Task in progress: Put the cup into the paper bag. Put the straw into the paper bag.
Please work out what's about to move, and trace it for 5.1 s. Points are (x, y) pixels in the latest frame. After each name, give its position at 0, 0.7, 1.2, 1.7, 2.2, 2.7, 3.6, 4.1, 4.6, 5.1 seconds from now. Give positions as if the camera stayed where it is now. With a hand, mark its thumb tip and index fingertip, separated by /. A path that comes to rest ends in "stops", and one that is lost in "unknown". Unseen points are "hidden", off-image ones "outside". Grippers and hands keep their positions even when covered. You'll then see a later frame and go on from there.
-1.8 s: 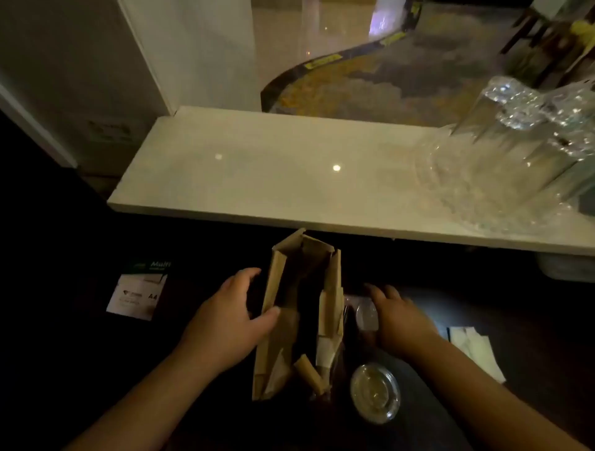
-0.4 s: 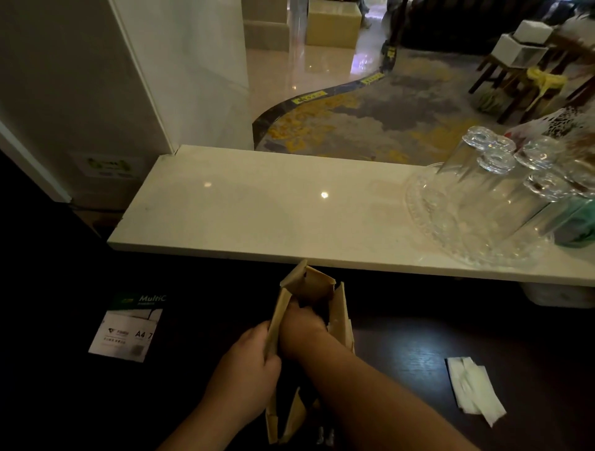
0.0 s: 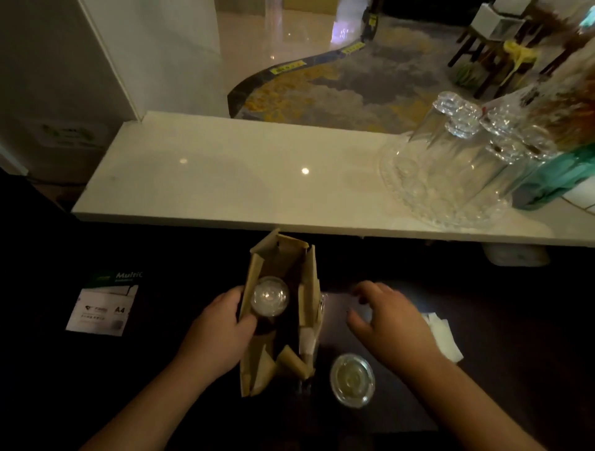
lidded cup of yellow drink: (352, 379) (355, 303) (319, 320) (293, 332) (272, 341) stops
wrapped black straw: hidden hidden hidden hidden (316, 338) (349, 301) (257, 308) (262, 316) stops
wrapped black straw: hidden hidden hidden hidden (306, 377) (306, 377) (306, 377) (322, 330) (343, 267) (302, 293)
left hand: (254, 311)/(261, 299) (256, 313)/(258, 290) (255, 318)/(262, 293) (257, 319)/(260, 294) (257, 323)/(263, 309) (252, 322)/(255, 297) (251, 315)/(255, 293) (250, 321)/(250, 297) (249, 315)/(251, 286) (252, 318)/(253, 286)
right hand: (347, 313)/(349, 291) (349, 344)/(339, 266) (269, 352)/(268, 309) (264, 339)/(264, 322) (319, 347)/(329, 349) (345, 318)/(352, 307) (263, 286)/(262, 288) (309, 354)/(305, 357) (360, 297)/(348, 294) (267, 344)/(263, 337)

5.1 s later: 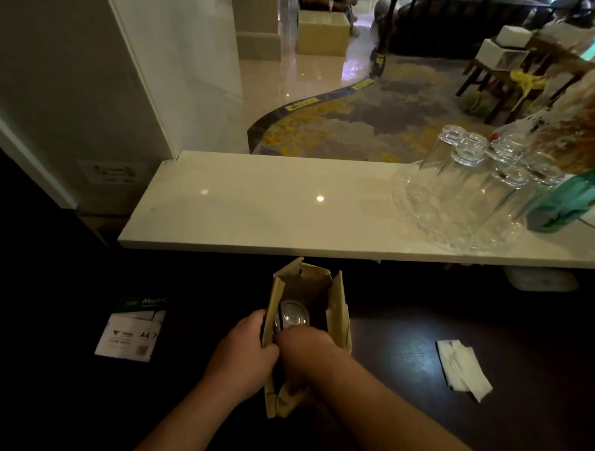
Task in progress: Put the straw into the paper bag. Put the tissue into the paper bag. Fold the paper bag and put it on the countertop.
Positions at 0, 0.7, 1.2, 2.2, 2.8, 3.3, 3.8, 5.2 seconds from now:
brown paper bag: (307, 335) (304, 338) (302, 335) (305, 333) (295, 328) (293, 336) (295, 338) (315, 170)
wrapped black straw: (322, 316) (284, 343) (284, 343) hidden hidden hidden hidden hidden
folded white tissue: (463, 368) (456, 361) (379, 317) (291, 326) (291, 326) hidden hidden hidden
left hand: (275, 340)/(275, 309) (286, 341)/(280, 310) (279, 333)/(279, 314) (257, 315)/(259, 314) (284, 323)/(277, 277) (254, 309)/(261, 308) (278, 327)/(265, 312) (268, 117)/(267, 122)
right hand: (288, 368)/(284, 360) (460, 367)/(480, 363) (370, 322)/(382, 327) (347, 299)/(353, 295) (308, 302)/(310, 294) (308, 312)/(307, 307) (317, 319)/(317, 313) (378, 125)/(365, 128)

